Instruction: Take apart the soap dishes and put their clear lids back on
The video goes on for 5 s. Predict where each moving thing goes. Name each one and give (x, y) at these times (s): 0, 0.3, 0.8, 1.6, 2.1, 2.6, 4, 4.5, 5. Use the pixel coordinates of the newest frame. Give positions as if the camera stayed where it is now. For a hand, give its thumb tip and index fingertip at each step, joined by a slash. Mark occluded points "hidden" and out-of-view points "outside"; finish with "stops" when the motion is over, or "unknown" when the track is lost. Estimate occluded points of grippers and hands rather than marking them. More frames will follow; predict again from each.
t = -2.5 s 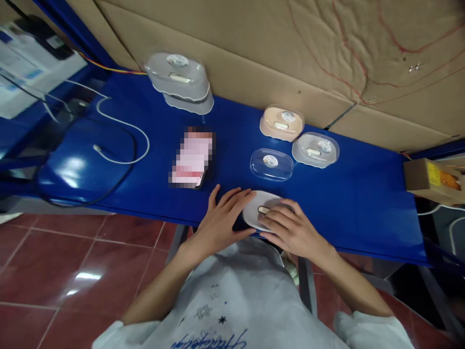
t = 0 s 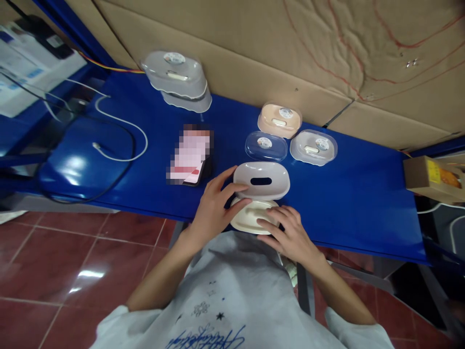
grey soap dish shell: (262, 181) (262, 207) (255, 199) (255, 191) (254, 184) (255, 183) (247, 158) (246, 168) (254, 187)
cream soap dish insert: (255, 216) (256, 192) (255, 198) (254, 193) hidden hidden hidden hidden hidden
clear lid with sticker: (266, 145) (266, 145) (266, 145) (264, 148) (255, 181) (256, 182) (247, 155) (247, 166) (255, 185)
left hand: (247, 200)/(247, 189) (246, 224)/(248, 213) (247, 216)/(248, 186) (242, 208)/(245, 186) (245, 203)/(240, 165) (248, 202)/(247, 164) (244, 185)/(242, 154) (246, 187)/(240, 157) (257, 207)/(253, 166)
right hand: (261, 235)/(258, 222) (260, 238)/(259, 220) (268, 217)/(254, 212) (267, 166)/(264, 147) (265, 199)/(255, 194) (265, 203)/(253, 195) (254, 169)/(245, 145) (251, 186)/(246, 150) (260, 202)/(251, 170)

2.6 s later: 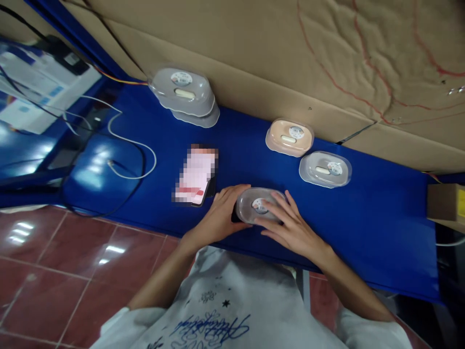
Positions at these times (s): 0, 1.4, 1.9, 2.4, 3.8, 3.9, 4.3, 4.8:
grey soap dish shell: (259, 207) (249, 181) (248, 192) (255, 211) (254, 207) (254, 205) (252, 212) (252, 211)
clear lid with sticker: (259, 206) (250, 179) (249, 190) (256, 209) (255, 216) (255, 215) (253, 222) (253, 220)
left hand: (251, 224)/(252, 187) (247, 207)/(247, 180) (249, 211)/(244, 185) (258, 231)/(257, 192) (248, 230)/(252, 211) (250, 236)/(250, 206) (251, 244)/(251, 205) (251, 242)/(251, 204)
right hand: (267, 227)/(255, 220) (259, 192)/(251, 170) (254, 208)/(251, 175) (262, 225)/(255, 195) (263, 236)/(273, 190) (264, 236)/(271, 193) (263, 237)/(273, 201) (263, 237)/(271, 198)

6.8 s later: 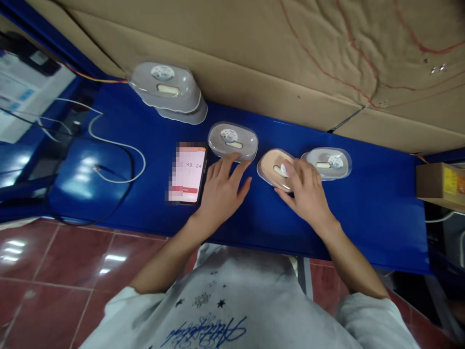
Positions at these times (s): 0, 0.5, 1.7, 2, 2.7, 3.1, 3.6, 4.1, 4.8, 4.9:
peach soap dish shell: (278, 170) (264, 200) (258, 219) (257, 216) (267, 199) (269, 185) (269, 185) (258, 197) (244, 211) (243, 211)
cream soap dish insert: hidden hidden (262, 211) (261, 211) (258, 224) (257, 228) (243, 227) (239, 218) (246, 211) (245, 210)
clear lid with sticker: (280, 168) (267, 198) (268, 170) (268, 170) (268, 170) (268, 170) (268, 170) (268, 170) (276, 153) (275, 157)
left hand: (248, 179)/(251, 165) (254, 216)/(256, 177) (257, 245)/(247, 203) (253, 236)/(246, 210) (240, 237)/(248, 227) (245, 246)/(246, 229) (221, 212)/(241, 211) (213, 203)/(235, 205) (235, 211)/(236, 198) (228, 207)/(234, 200)
right hand: (277, 188)/(282, 160) (268, 221)/(262, 193) (262, 247)/(250, 215) (260, 238)/(250, 216) (265, 217)/(259, 198) (258, 241)/(252, 218) (255, 251)/(242, 240) (269, 219)/(260, 208) (273, 190)/(272, 165) (270, 190)/(268, 166)

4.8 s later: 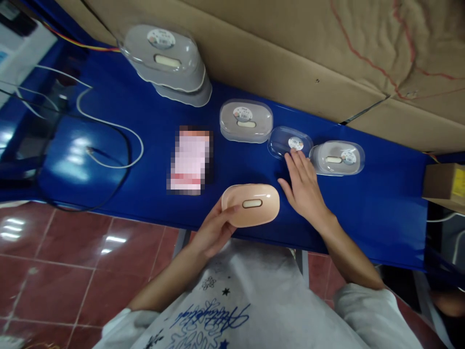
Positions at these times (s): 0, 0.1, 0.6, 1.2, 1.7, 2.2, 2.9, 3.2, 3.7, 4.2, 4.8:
peach soap dish shell: (251, 205) (250, 204) (251, 203) (257, 205) (255, 205) (259, 202) (256, 205) (262, 203) (272, 186) (266, 164) (277, 135)
clear lid with sticker: (291, 143) (288, 148) (273, 185) (263, 206) (260, 219) (266, 223) (262, 214) (263, 199) (274, 182) (268, 161) (280, 130)
grey soap dish shell: (336, 159) (336, 159) (336, 159) (336, 159) (336, 159) (336, 159) (336, 159) (336, 159) (336, 159) (336, 159) (304, 190)
clear lid with sticker: (341, 156) (341, 156) (341, 156) (341, 156) (341, 156) (341, 156) (341, 156) (341, 156) (341, 156) (341, 156) (307, 187)
left hand: (242, 203)/(242, 190) (234, 199)/(239, 191) (228, 192)/(240, 190) (243, 206)/(249, 187) (260, 237)/(251, 202) (237, 213)/(253, 189) (248, 212)/(248, 187) (234, 180)/(257, 187) (229, 184)/(248, 183) (256, 213)/(260, 188) (262, 215)/(264, 189)
right hand: (281, 183)/(283, 157) (277, 183)/(278, 158) (272, 208)/(275, 173) (264, 232)/(263, 199) (269, 217)/(268, 206) (270, 227)/(287, 201) (264, 228)/(275, 196) (268, 237)/(274, 194) (280, 200)/(282, 184) (284, 190)/(281, 168) (299, 206)/(303, 175)

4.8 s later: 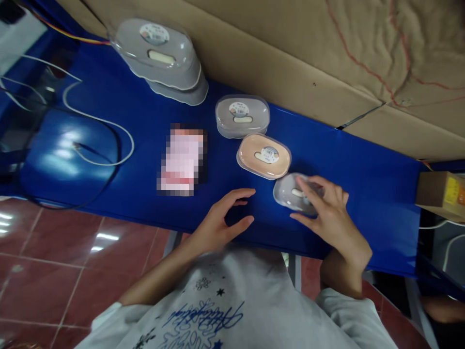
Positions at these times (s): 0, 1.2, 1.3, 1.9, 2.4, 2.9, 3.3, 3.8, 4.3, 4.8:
grey soap dish shell: (297, 194) (253, 228) (247, 223) (252, 211) (261, 188) (263, 187) (265, 186) (261, 194) (268, 193) (290, 183)
cream soap dish insert: hidden (252, 228) (247, 222) (238, 223) (238, 228) (239, 225) (242, 226) (242, 226) (242, 226) (241, 232)
clear lid with sticker: (301, 191) (280, 174) (298, 161) stops
left hand: (253, 219)/(257, 192) (243, 249)/(249, 221) (242, 248)/(242, 209) (234, 245)/(223, 196) (227, 241)/(239, 216) (231, 243)/(239, 210) (243, 220)/(239, 182) (256, 213)/(250, 171) (244, 255)/(241, 184) (234, 251)/(242, 205)
right hand: (292, 210)/(296, 179) (265, 213)/(262, 185) (254, 243)/(245, 207) (260, 235)/(247, 210) (256, 221)/(252, 197) (253, 230)/(250, 228) (266, 206)/(261, 202) (275, 209)/(270, 207) (287, 205)/(282, 199) (316, 182)/(299, 183)

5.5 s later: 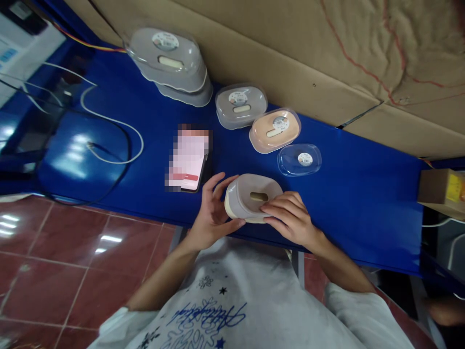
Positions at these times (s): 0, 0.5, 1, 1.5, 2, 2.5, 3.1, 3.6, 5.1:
grey soap dish shell: (255, 197) (258, 188) (260, 183) (254, 182) (250, 181) (230, 190) (258, 191) (260, 192) (266, 190)
cream soap dish insert: (248, 204) (257, 188) (259, 184) (254, 181) (251, 180) (231, 190) (264, 193) (264, 193) (268, 193)
clear lid with sticker: (299, 159) (299, 159) (299, 159) (299, 159) (300, 159) (281, 181) (270, 194) (271, 196) (274, 198)
left hand: (246, 223)/(224, 172) (241, 189)/(234, 167) (241, 184)/(247, 171) (244, 188)/(241, 168) (235, 180)/(239, 169) (210, 183)/(225, 178) (247, 201)/(256, 189) (255, 211)/(268, 202) (272, 228)/(268, 193)
right hand: (264, 220)/(257, 210) (258, 217)/(253, 202) (268, 207)/(260, 194) (268, 209)/(250, 203) (285, 189)/(292, 163) (277, 198)/(278, 172) (264, 219)/(275, 187) (266, 219)/(279, 195) (257, 218)/(285, 189)

